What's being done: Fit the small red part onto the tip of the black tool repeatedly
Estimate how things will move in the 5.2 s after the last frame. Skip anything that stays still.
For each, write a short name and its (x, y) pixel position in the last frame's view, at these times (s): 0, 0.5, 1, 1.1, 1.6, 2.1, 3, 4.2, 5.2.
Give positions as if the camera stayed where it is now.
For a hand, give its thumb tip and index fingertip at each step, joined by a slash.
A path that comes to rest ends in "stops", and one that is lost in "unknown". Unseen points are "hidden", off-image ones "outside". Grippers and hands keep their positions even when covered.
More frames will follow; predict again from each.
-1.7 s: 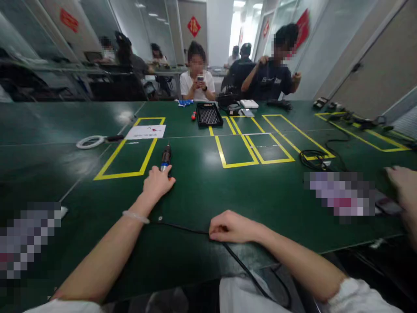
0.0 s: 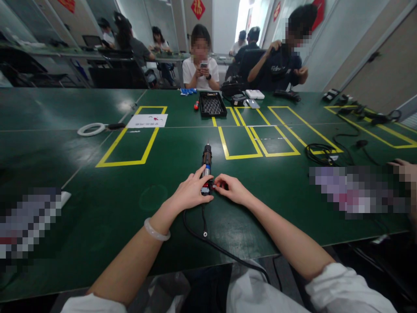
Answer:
black and blue corded electric screwdriver: (207, 168) (207, 168) (207, 168) (207, 168) (208, 167) (209, 167) (210, 166) (140, 146) (133, 147)
small red part: (218, 185) (221, 185) (216, 185) (216, 185) (213, 185) (213, 186) (213, 185) hidden (157, 152)
left hand: (212, 198)/(213, 178) (212, 198)/(213, 177) (214, 197)/(212, 174) (214, 197)/(212, 173) (214, 196)/(212, 173) (214, 196)/(212, 173) (215, 189)/(213, 174) (143, 161)/(142, 153) (166, 153)/(161, 153)
right hand: (216, 189)/(215, 186) (223, 186)/(222, 184) (217, 188)/(216, 187) (218, 187)/(216, 187) (215, 188)/(213, 188) (216, 187)/(213, 187) (215, 187)/(213, 187) (221, 181)/(218, 181) (220, 181)/(218, 182)

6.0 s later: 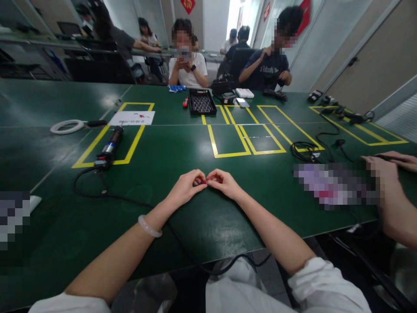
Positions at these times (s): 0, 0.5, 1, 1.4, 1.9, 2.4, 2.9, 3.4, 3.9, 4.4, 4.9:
black and blue corded electric screwdriver: (111, 146) (110, 142) (107, 148) (146, 155) (191, 168) (191, 169) (192, 169) (191, 168) (166, 159) (113, 148) (99, 147)
small red part: (205, 181) (202, 184) (201, 184) (202, 182) (206, 181) (205, 185) (203, 185) (203, 185) (170, 177) (113, 163) (100, 160)
left hand: (208, 185)/(206, 183) (137, 160)/(120, 143) (111, 165)/(104, 149) (157, 175)/(155, 161) (202, 195)/(201, 176) (203, 195)/(202, 177) (203, 194)/(202, 176) (204, 189)/(202, 176) (175, 177)/(174, 164) (123, 161)/(111, 151) (109, 161)/(96, 160)
right hand: (207, 182)/(207, 180) (204, 186)/(202, 182) (203, 186)/(202, 182) (203, 185)/(203, 181) (207, 185)/(207, 181) (206, 187)/(206, 187) (204, 187)/(201, 186) (209, 183)/(203, 182) stops

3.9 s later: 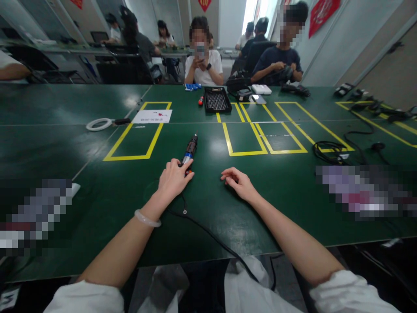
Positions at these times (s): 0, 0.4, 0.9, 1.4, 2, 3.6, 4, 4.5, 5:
black and blue corded electric screwdriver: (189, 154) (140, 143) (128, 141) (131, 140) (131, 140) (153, 148) (206, 162) (212, 165) (213, 165)
small red part: (188, 172) (137, 157) (126, 154) (135, 148) (219, 183) (219, 180) (221, 180) (220, 182) (217, 182)
left hand: (192, 172)/(191, 160) (145, 156)/(135, 146) (134, 155)/(123, 154) (143, 148)/(139, 148) (220, 186)/(219, 185) (161, 167)/(153, 153) (211, 188)/(209, 167) (216, 192)/(214, 169) (217, 192)/(214, 169)
right hand: (226, 179)/(222, 175) (226, 178)/(222, 175) (224, 179)/(221, 176) (224, 179)/(220, 178) (221, 184)/(221, 181) (220, 184)/(220, 178) (223, 184)/(223, 183) (222, 185)/(221, 185) (221, 185)/(218, 184)

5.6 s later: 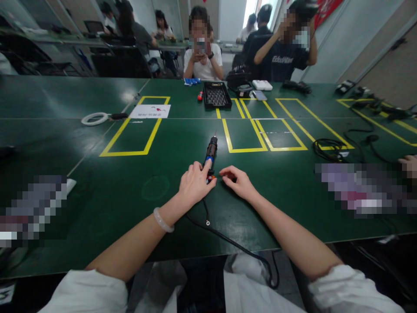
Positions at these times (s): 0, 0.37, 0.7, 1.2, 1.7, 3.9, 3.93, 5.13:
black and blue corded electric screwdriver: (210, 157) (175, 147) (140, 140) (124, 138) (125, 136) hidden hidden (211, 159)
small red part: (211, 177) (174, 163) (137, 155) (120, 152) (118, 145) (221, 178) stops
left hand: (214, 179)/(211, 160) (179, 164)/(173, 151) (142, 154)/(135, 147) (126, 154)/(117, 144) (127, 145)/(122, 146) unknown

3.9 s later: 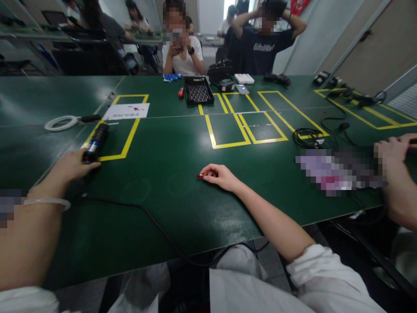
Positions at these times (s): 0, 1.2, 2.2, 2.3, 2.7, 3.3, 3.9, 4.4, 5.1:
black and blue corded electric screwdriver: hidden (188, 158) (190, 158) (190, 157) (190, 157) (190, 156) (132, 149) (90, 144) (87, 145)
small red part: (201, 176) (202, 174) (199, 175) (199, 175) (198, 175) (193, 175) (134, 165) (92, 160) (91, 159)

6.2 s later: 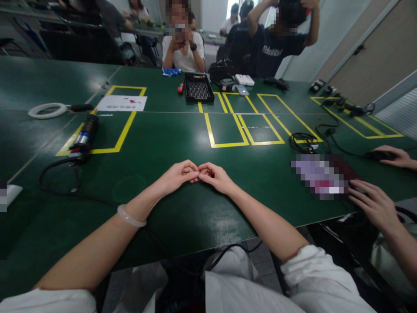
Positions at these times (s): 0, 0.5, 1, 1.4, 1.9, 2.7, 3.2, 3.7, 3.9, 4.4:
black and blue corded electric screwdriver: (84, 137) (84, 137) (84, 137) (86, 133) (86, 136) (177, 153) (187, 156) (189, 156) (189, 157) (193, 155)
left hand: (201, 174)/(198, 174) (200, 175)/(199, 172) (147, 150)/(134, 134) (99, 152)/(81, 141) (100, 155)/(84, 148) (190, 176)/(182, 158) (199, 180)/(193, 160) (200, 179)/(194, 160) (200, 178)/(194, 159) (199, 175)/(193, 157)

